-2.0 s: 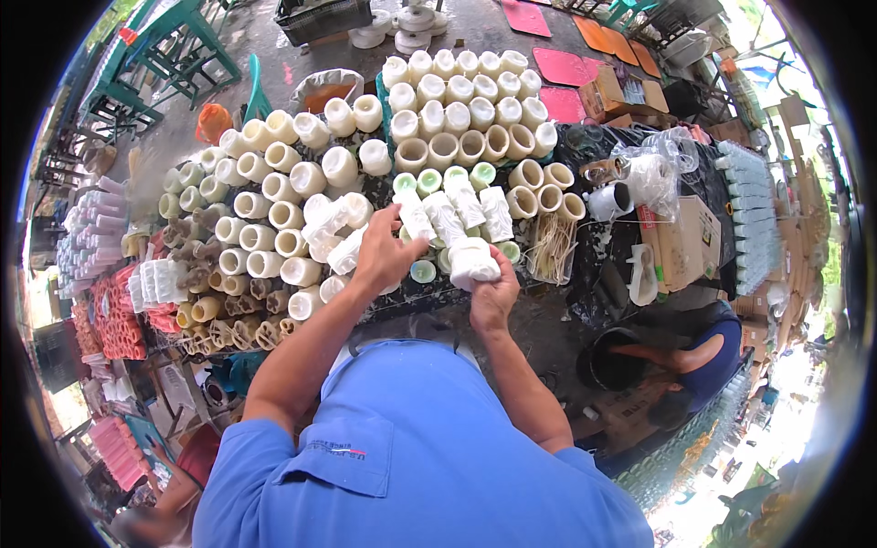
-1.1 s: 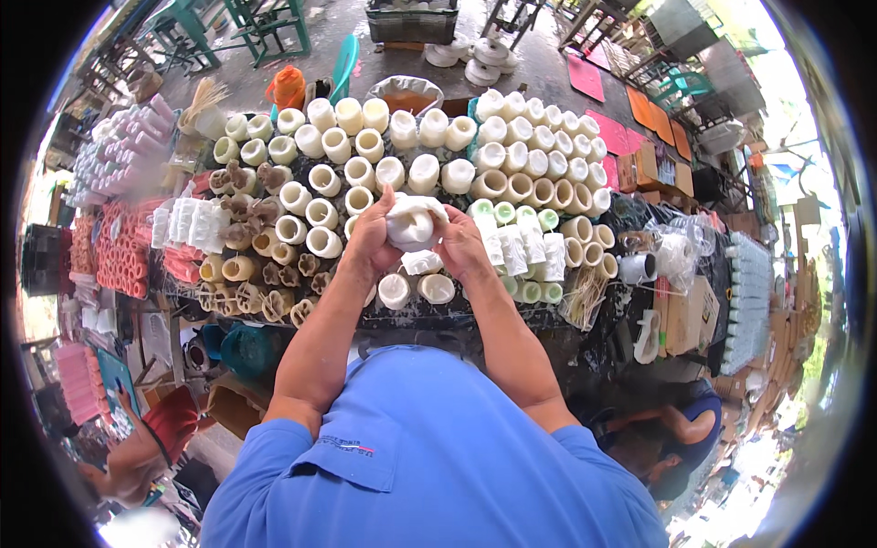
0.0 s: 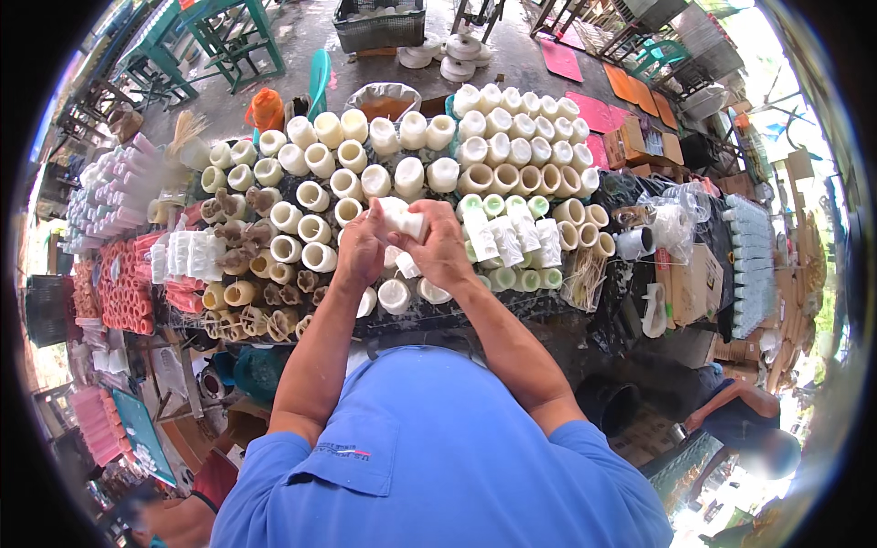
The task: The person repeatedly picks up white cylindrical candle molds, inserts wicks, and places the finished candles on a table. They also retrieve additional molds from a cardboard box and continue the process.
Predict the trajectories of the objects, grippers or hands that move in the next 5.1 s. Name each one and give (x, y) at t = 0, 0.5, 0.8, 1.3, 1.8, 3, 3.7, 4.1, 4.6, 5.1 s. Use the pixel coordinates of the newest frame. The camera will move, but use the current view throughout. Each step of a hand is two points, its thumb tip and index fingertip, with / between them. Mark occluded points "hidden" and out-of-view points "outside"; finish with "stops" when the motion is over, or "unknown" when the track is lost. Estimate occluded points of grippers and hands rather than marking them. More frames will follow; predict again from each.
white silicone candle mold: (401, 219) (455, 208) (434, 224) (447, 225) (423, 267) (424, 266) (430, 269) (427, 283) (434, 288) (493, 304)
thin waxed wick: hidden hidden hidden hidden hidden hidden hidden (568, 289) (583, 281) (508, 281)
left hand: (374, 200)/(394, 204) (365, 244)/(361, 230) (427, 252)/(430, 221) (398, 271)/(383, 238) (434, 282)/(429, 248) (433, 288)/(417, 281) (449, 283)/(431, 265) (453, 297)/(429, 268) (458, 304)/(435, 271) (494, 325)/(515, 285)
right hand: (388, 236)/(413, 209) (449, 201)/(467, 191) (427, 228)/(432, 216) (442, 235)/(459, 215) (423, 296)/(430, 259) (436, 275)/(434, 266) (475, 307)/(476, 307) (563, 290)/(567, 294) (589, 284)/(581, 285) (508, 293)/(503, 294)

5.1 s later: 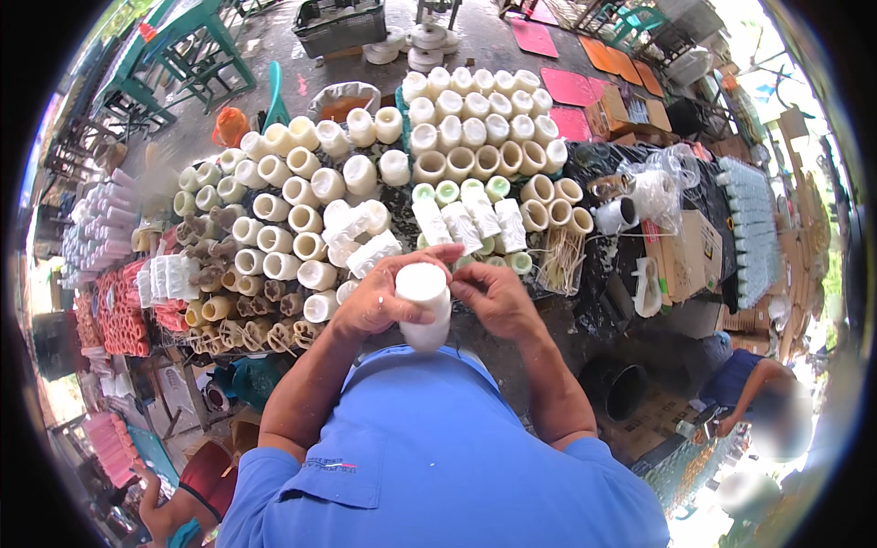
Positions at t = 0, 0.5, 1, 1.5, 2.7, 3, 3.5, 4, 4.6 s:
white silicone candle mold: (423, 301) (331, 263) (325, 300) (303, 292) (328, 315) stops
thin waxed wick: (454, 273) (417, 295) (374, 294) (368, 305) (389, 310) (388, 306) (386, 296) (398, 300) (389, 321)
left hand: (424, 324)/(450, 278) (353, 273)/(338, 225) (340, 333)/(348, 273) (325, 317)/(321, 264) (343, 329)/(328, 293) (342, 327)/(326, 292) (342, 326)/(323, 287) (344, 329)/(328, 288) (351, 334)/(328, 290)
right hand: (454, 286)/(451, 287) (432, 313)/(436, 313) (374, 300)/(378, 299) (376, 310)/(377, 305) (328, 317)/(323, 308) (325, 318)/(325, 310) (335, 317)/(331, 307) (348, 320)/(344, 307) (337, 320)/(335, 309)

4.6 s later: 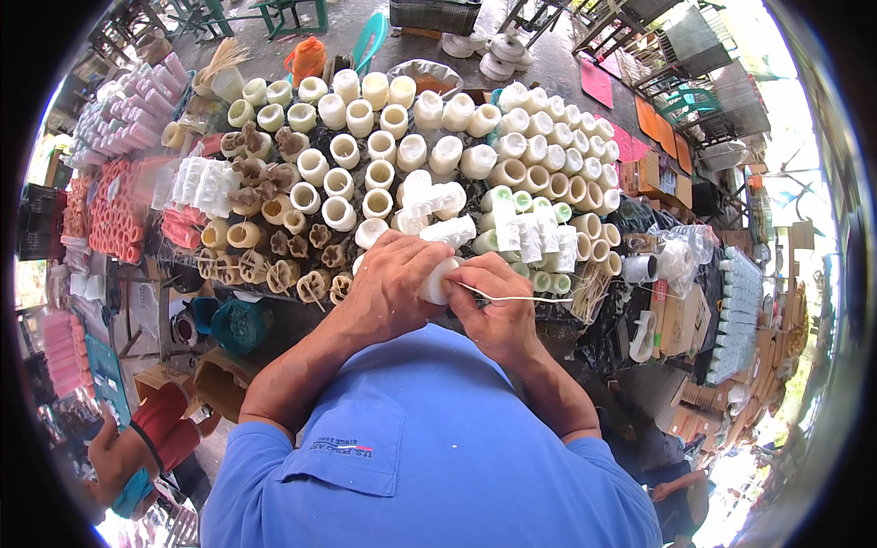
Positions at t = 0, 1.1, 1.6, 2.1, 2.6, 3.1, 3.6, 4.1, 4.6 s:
white silicone candle mold: (436, 281) (432, 281) (430, 273) (383, 226) (395, 237) (405, 227) (409, 231) (434, 245) (349, 169)
thin waxed wick: (506, 299) (499, 282) (483, 262) (417, 245) hidden hidden hidden hidden hidden
left hand: (444, 303)/(448, 253) (434, 301)/(444, 253) (443, 294)/(441, 245) (353, 185)/(384, 190) (363, 205)/(387, 203) (359, 204)/(362, 192) (363, 208)/(366, 203) (388, 225)/(392, 220) (334, 217)/(340, 213)
right hand: (449, 285)/(451, 274) (450, 287)/(447, 277) (444, 280)/(447, 266) (421, 260)/(425, 247) (397, 248)/(398, 237) (429, 255)/(423, 235) (466, 247)/(464, 238) (434, 279)/(456, 224) (371, 187)/(365, 147)

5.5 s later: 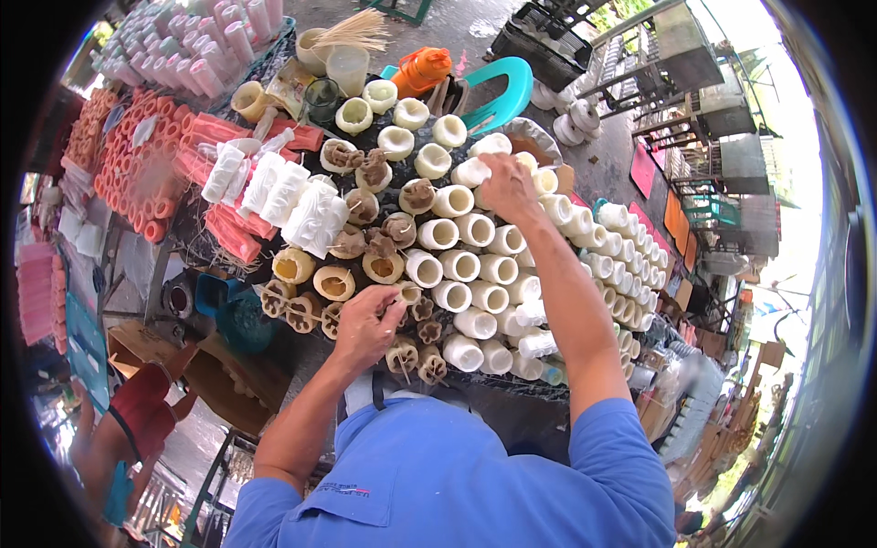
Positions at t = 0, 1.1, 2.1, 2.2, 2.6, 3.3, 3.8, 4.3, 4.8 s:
white silicone candle mold: (473, 171) (560, 374) (535, 370) (537, 371) (542, 375) (524, 372) (525, 370) (552, 388) (599, 408)
white carved candle: hidden hidden hidden hidden hidden hidden hidden (538, 405) (577, 429)
left hand: (401, 303)/(397, 294) (469, 356)/(468, 339) (525, 371)/(523, 351) (525, 370)/(527, 350) (536, 376)/(530, 370) (511, 359)/(499, 362) (513, 359)/(508, 353) (544, 391)/(546, 366) (588, 402)/(590, 384)
right hand: (490, 180)/(476, 156) (560, 391)/(573, 363) (547, 363)/(539, 362) (548, 362)/(539, 362) (552, 359)/(540, 364) (540, 360)/(533, 369) (540, 361)/(533, 362) (557, 390)/(542, 387) (597, 420)/(599, 389)

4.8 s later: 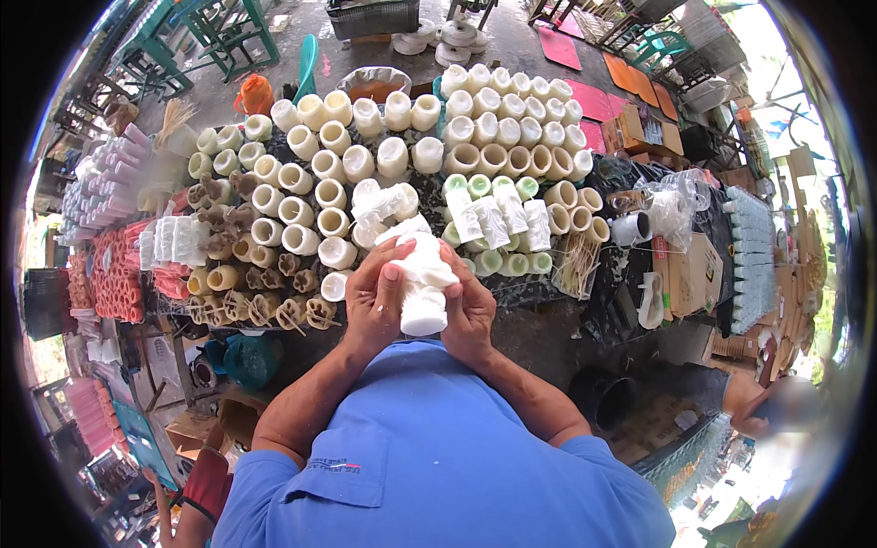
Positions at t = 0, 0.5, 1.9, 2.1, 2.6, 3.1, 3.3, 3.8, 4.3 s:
white silicone candle mold: (422, 266) (418, 225) (391, 233) (403, 237) (382, 232) (281, 179) (285, 211) (345, 235) (383, 263)
white carved candle: (423, 310) (428, 259) (392, 290) (410, 298) (396, 280) (404, 267) (499, 215) stops
left hand: (394, 264)/(412, 244) (381, 214)/(403, 202) (342, 194)/(379, 221) (354, 189)/(395, 220) (382, 231)/(367, 226) (271, 160)/(264, 172) (258, 187)/(263, 197) (312, 208)/(322, 213) (379, 231)/(369, 233)
right hand: (449, 288)/(440, 246) (455, 210)/(432, 206) (420, 240)/(409, 218) (441, 221)/(416, 221) (400, 233)/(395, 216) (401, 292)/(396, 237) (496, 231)/(520, 196) (496, 220)/(525, 191) (375, 266)/(374, 232)

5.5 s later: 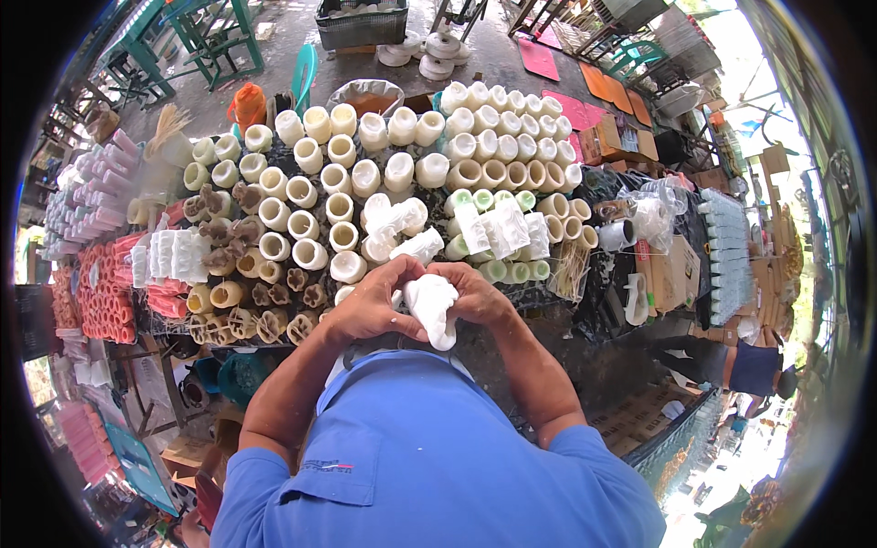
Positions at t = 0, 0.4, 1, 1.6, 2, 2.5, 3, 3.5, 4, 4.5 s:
white silicone candle mold: (432, 307) (421, 256) (410, 257) (423, 269) (446, 277) (464, 284) (490, 280) (467, 283) (450, 275) (455, 260)
thin waxed wick: hidden hidden hidden hidden hidden (572, 271) (553, 284) (502, 279) (486, 283) (479, 241)
left hand: (426, 335)/(427, 275) (423, 288)/(431, 269) (410, 270)/(392, 262) (438, 263)/(432, 237) (465, 284)/(447, 248) (486, 301)/(467, 261) (505, 294)/(498, 268) (477, 292)/(472, 256) (450, 238)/(452, 234) (468, 226)/(457, 219)
right hand: (430, 311)/(423, 290) (425, 251)/(442, 248) (410, 289)/(411, 259) (444, 305)/(452, 291) (570, 266)/(569, 269) (572, 267)/(574, 271) (576, 272)/(573, 272) (513, 280)/(511, 273) (498, 232)/(492, 234) (485, 228)/(482, 227)

